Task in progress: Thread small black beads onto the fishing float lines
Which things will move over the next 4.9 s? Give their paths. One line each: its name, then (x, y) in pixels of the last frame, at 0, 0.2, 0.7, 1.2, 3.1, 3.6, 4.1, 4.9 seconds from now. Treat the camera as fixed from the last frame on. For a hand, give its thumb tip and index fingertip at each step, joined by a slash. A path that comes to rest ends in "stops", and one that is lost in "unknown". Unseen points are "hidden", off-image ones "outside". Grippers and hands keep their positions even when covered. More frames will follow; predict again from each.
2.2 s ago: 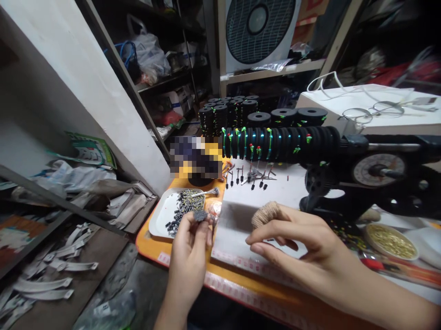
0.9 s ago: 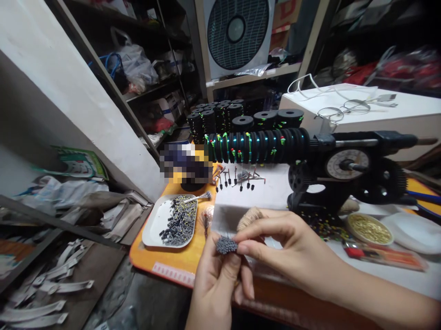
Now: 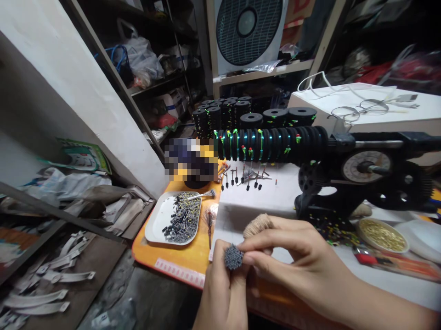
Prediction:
bundle of gray-black stopper beads on wires: (233, 258) (229, 254) (204, 261) (206, 266) hidden hidden hidden (222, 261)
left hand: (241, 253)/(245, 263) (241, 254)/(239, 256) (214, 256)/(222, 273) (215, 258)/(223, 279) unknown
right hand: (247, 253)/(238, 260) (248, 252)/(243, 263) (246, 258)/(241, 268) (246, 265)/(241, 276) (253, 292)/(239, 275) (251, 281)/(243, 283) (253, 281)/(245, 291) (248, 256)/(242, 268)

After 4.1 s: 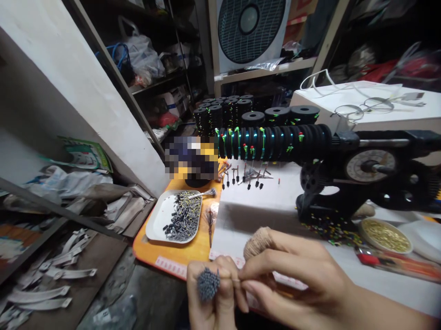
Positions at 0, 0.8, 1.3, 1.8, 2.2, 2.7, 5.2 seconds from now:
bundle of gray-black stopper beads on wires: hidden (223, 259) (217, 259) (211, 258) (206, 257) (208, 253) hidden
right hand: (253, 280)/(246, 290) (249, 255)/(243, 267) (243, 262)/(243, 276) (251, 257)/(242, 270) (248, 260)/(240, 267) (251, 260)/(239, 266) unknown

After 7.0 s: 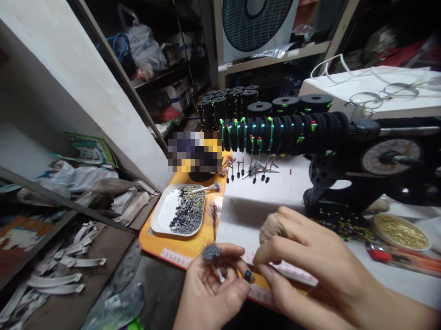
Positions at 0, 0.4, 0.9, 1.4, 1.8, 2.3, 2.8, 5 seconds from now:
bundle of gray-black stopper beads on wires: (211, 253) (210, 254) (211, 254) (207, 252) (207, 266) (198, 274) (205, 259) (190, 261)
left hand: (254, 279)/(239, 253) (253, 280)/(239, 256) (254, 284)/(240, 257) (248, 272)/(231, 248) (243, 271)/(243, 272) (245, 273)/(236, 264) (224, 258)/(230, 269) (219, 241)/(221, 244)
right hand: (272, 259)/(268, 284) (271, 258)/(268, 285) (272, 259)/(268, 286) (258, 278)/(241, 262) (257, 273)/(260, 278) (259, 267)/(251, 274) (264, 275)/(249, 267) (252, 273)/(245, 277)

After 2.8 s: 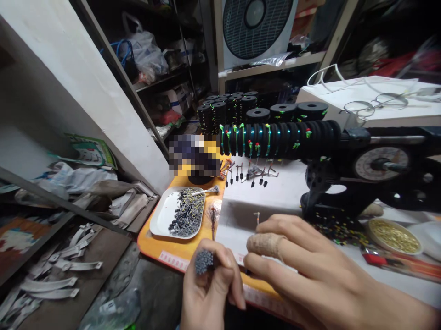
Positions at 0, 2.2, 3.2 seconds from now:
bundle of gray-black stopper beads on wires: (204, 261) (190, 263) (238, 256)
left hand: (222, 261)/(228, 271) (218, 244)/(220, 246) (242, 257)/(235, 246)
right hand: (262, 277)/(247, 269) (250, 275)/(243, 279) (250, 245)/(246, 257)

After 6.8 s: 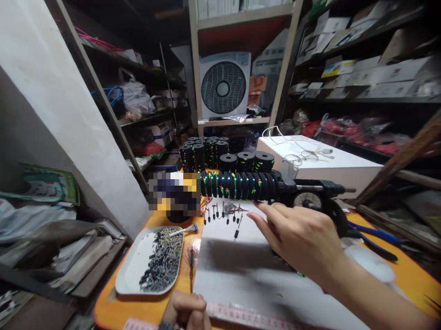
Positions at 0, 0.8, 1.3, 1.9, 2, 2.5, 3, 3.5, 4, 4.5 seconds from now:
bundle of gray-black stopper beads on wires: hidden hidden (185, 256) (179, 312) (184, 320) (187, 324) (207, 312) (180, 300) (164, 302) (176, 301)
bundle of orange stopper beads on wires: (191, 264) (191, 264) (195, 256) (210, 290) (216, 292) (224, 292) (225, 289) (207, 289) (194, 293) (204, 294)

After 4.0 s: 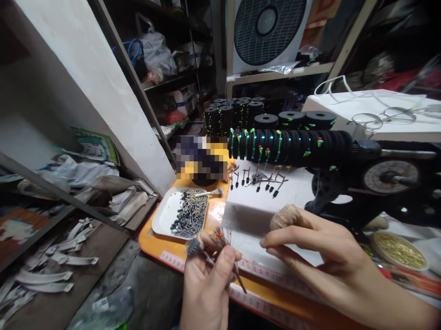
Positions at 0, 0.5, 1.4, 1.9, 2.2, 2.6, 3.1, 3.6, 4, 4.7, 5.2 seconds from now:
bundle of gray-black stopper beads on wires: (194, 247) (205, 249) (207, 247) (171, 253) (203, 242) (224, 241) (248, 258) (205, 264) (212, 276) (207, 297) (169, 188)
bundle of orange stopper beads on wires: (224, 247) (234, 249) (232, 246) (197, 236) (214, 231) (211, 225) stops
left hand: (234, 245)/(225, 241) (248, 248)/(238, 244) (242, 243)/(245, 261) (214, 236)/(201, 248) (218, 239)/(219, 234) (239, 251)/(251, 260) (258, 261)/(258, 255) (215, 260)/(230, 270) (219, 269)/(231, 279) (219, 285)/(230, 285) (178, 192)/(177, 192)
right hand: (279, 244)/(265, 255) (270, 266)/(253, 264) (272, 253)/(256, 260) (281, 249)/(275, 261) (273, 243)/(277, 259) (266, 245)/(264, 260) (264, 251)/(259, 263) (264, 259)/(258, 271) (265, 262)/(255, 276) (267, 274)/(260, 282) (266, 264)/(269, 276)

